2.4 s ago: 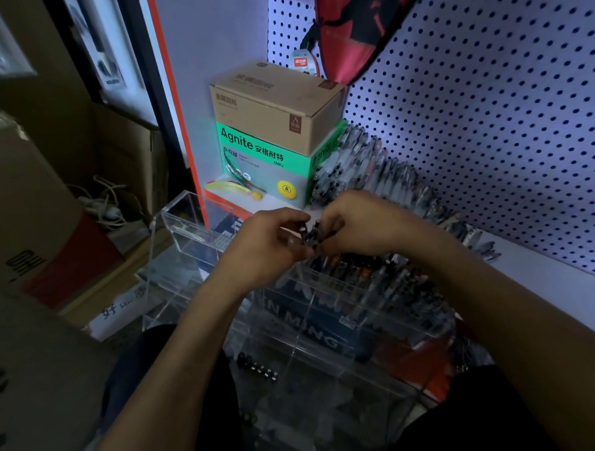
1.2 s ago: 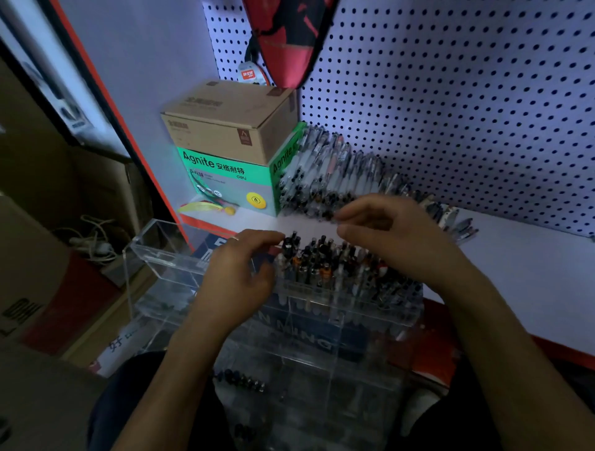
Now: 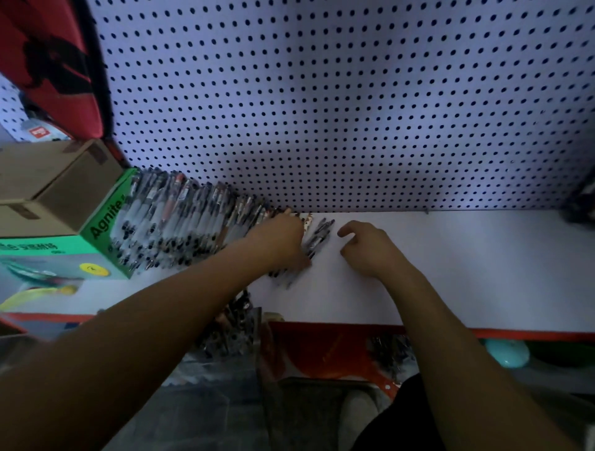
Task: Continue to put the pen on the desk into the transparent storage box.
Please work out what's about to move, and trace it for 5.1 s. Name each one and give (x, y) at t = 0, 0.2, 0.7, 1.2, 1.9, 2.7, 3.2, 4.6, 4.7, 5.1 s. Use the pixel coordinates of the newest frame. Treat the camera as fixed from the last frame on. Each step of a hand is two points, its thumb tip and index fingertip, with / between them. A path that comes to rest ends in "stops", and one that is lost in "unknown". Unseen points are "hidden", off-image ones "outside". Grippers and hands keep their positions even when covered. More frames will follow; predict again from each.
clear pen with black tip: hidden hidden hidden (251, 230) (48, 266) (37, 352) hidden hidden hidden hidden
clear pen with black clip: (314, 244) (314, 244) (315, 243) (307, 258) (144, 246) hidden hidden hidden hidden hidden
clear gel pen: hidden hidden hidden hidden hidden hidden hidden (327, 227) (319, 226) (279, 223)
clear gel pen with printed top: hidden hidden hidden hidden hidden hidden hidden (348, 271) (340, 238) (318, 247)
left hand: (306, 260)/(286, 251) (310, 254)/(294, 244) (295, 236)/(283, 246) (255, 229)/(255, 246) (48, 267)/(47, 260) (64, 346)/(56, 344) (13, 311)/(18, 304) (313, 244)/(309, 242) (316, 244)/(313, 239) (283, 213)/(281, 219)
right hand: (347, 245)/(338, 230) (347, 243)/(337, 232) (338, 234)/(330, 229) (312, 241)/(312, 242) (140, 247)/(158, 229) (57, 314)/(48, 312) (125, 282)/(121, 279) (347, 258)/(351, 255) (345, 255)/(352, 249) (319, 247)/(319, 250)

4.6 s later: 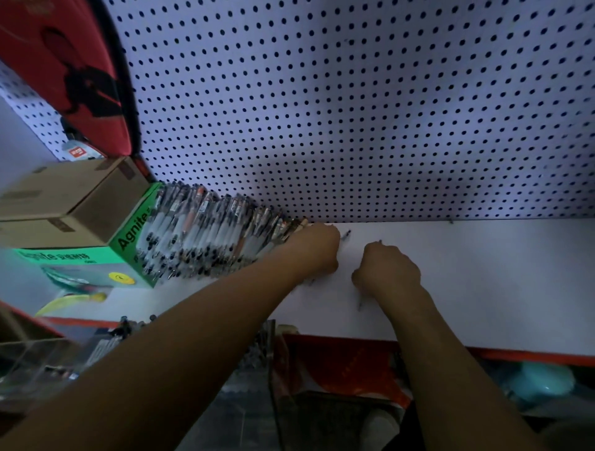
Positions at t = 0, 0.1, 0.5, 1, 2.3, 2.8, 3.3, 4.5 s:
clear gel pen: (344, 238) (335, 237) (293, 235) (86, 291) (80, 349) (85, 355) hidden hidden
clear gel pen with printed top: (365, 284) (358, 249) (334, 259) (164, 265) (101, 346) (98, 351) hidden hidden
white pen with orange pattern: (313, 253) (313, 253) (313, 253) hidden hidden hidden hidden (343, 267)
left hand: (329, 255)/(325, 253) (332, 255)/(329, 250) (297, 224)/(295, 231) (91, 306)/(114, 283) (84, 364)/(76, 379) (71, 363)/(70, 343) (71, 352)/(67, 335) (308, 248)/(310, 247)
right hand: (364, 270)/(369, 266) (363, 267)/(370, 261) (334, 259)/(335, 261) (150, 267)/(155, 268) (97, 329)/(88, 330) (82, 341)/(92, 315) (130, 309)/(129, 298) (340, 263)/(338, 259)

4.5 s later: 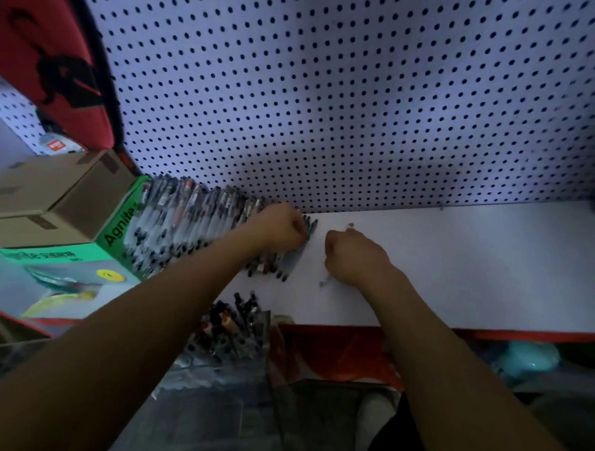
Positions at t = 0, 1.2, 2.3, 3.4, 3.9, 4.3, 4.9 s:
clear gel pen: hidden (207, 225) (55, 351) hidden hidden hidden hidden
white pen with orange pattern: (337, 256) (279, 231) (70, 350) hidden hidden hidden hidden
left hand: (301, 238)/(303, 237) (206, 214)/(201, 216) (62, 350)/(49, 341) (57, 347)/(59, 329) (201, 247)/(210, 243) (276, 241)/(280, 242) (308, 261)/(303, 257)
right hand: (333, 252)/(331, 248) (276, 225)/(267, 233) (55, 332)/(51, 326) (119, 298)/(121, 296) (281, 233)/(277, 246) (302, 264)/(282, 240) (333, 252)/(322, 243)

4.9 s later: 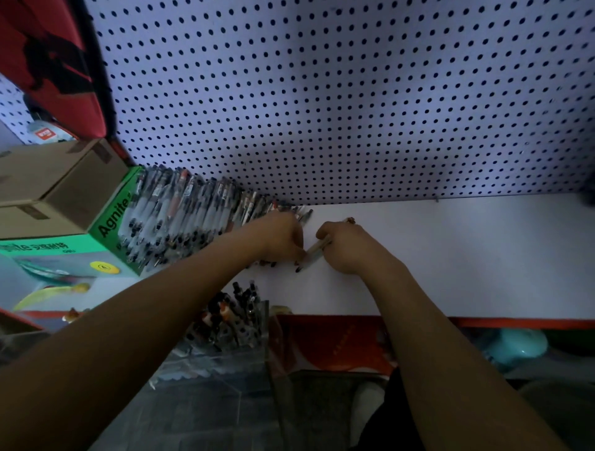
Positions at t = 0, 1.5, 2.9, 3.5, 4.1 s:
beige pen with orange top: hidden (155, 226) (41, 336) (57, 323) (57, 323)
clear pen with black clip: (318, 249) (238, 224) (68, 337) (70, 316) (70, 316)
left hand: (306, 252)/(300, 249) (165, 246)/(168, 247) (48, 351)/(42, 350) (74, 358)/(63, 353) (71, 310)/(66, 301)
right hand: (330, 244)/(319, 235) (229, 230)/(224, 226) (41, 320)/(37, 317) (85, 304)/(88, 303) (142, 276)/(137, 272)

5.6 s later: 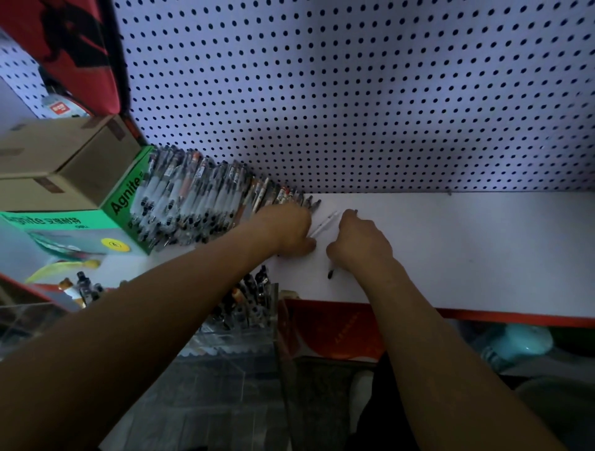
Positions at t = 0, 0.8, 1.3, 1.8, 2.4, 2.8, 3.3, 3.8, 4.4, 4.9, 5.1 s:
translucent white pen: (322, 226) (194, 199) (0, 290) (26, 298) (51, 308) (65, 313) (74, 318) hidden hidden hidden hidden
clear pen with black tip: (338, 253) (281, 210) (75, 265) (53, 292) (49, 293) (69, 298) hidden hidden hidden hidden hidden
bunch of black-topped pens: hidden hidden hidden hidden hidden hidden hidden (66, 329) (109, 304) (141, 285) (149, 286)
left hand: (314, 237)/(295, 234) (198, 202)/(197, 218) (13, 301)/(20, 310) (52, 312)/(28, 317) (63, 311)/(48, 320) (73, 316)/(55, 322) (82, 319)/(69, 319) (67, 328)/(60, 278) (76, 334)/(77, 287) (85, 327)/(90, 292) (65, 321)/(104, 296)
right hand: (335, 243)/(343, 226) (277, 195)/(271, 201) (72, 248)/(87, 246) (35, 301)/(57, 291) (33, 288)/(46, 275) (62, 306)/(60, 293) (71, 299)/(82, 284) (61, 341)/(95, 274) (86, 310)/(79, 274) (87, 335)/(82, 287) (84, 335)/(89, 273)

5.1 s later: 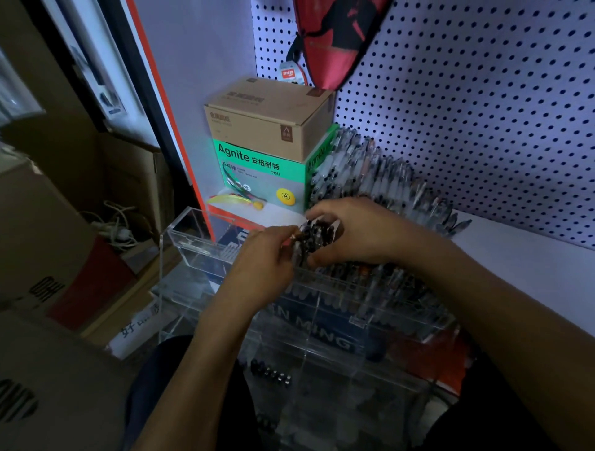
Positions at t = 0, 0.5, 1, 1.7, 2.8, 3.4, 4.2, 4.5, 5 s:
bunch of black-topped pens: (313, 240) (310, 255) stops
clear pen with dark top: hidden hidden hidden hidden (402, 180) (239, 210) (280, 241) hidden hidden
clear pen with black tip: hidden hidden hidden hidden (449, 197) (301, 180) (288, 238) hidden hidden
left hand: (294, 242)/(306, 234) (288, 216)/(299, 209) (445, 203)/(452, 203) (456, 243)/(452, 232) (408, 163)/(417, 149) (239, 207)/(249, 204) (275, 233)/(278, 227) (293, 213)/(297, 211) (424, 206)/(424, 205)
right hand: (305, 258)/(303, 212) (384, 214)/(381, 200) (487, 212)/(478, 210) (508, 246)/(497, 237) (484, 163)/(481, 168) (303, 160)/(304, 161) (283, 220)/(279, 214) (357, 187)/(354, 180) (468, 219)/(458, 223)

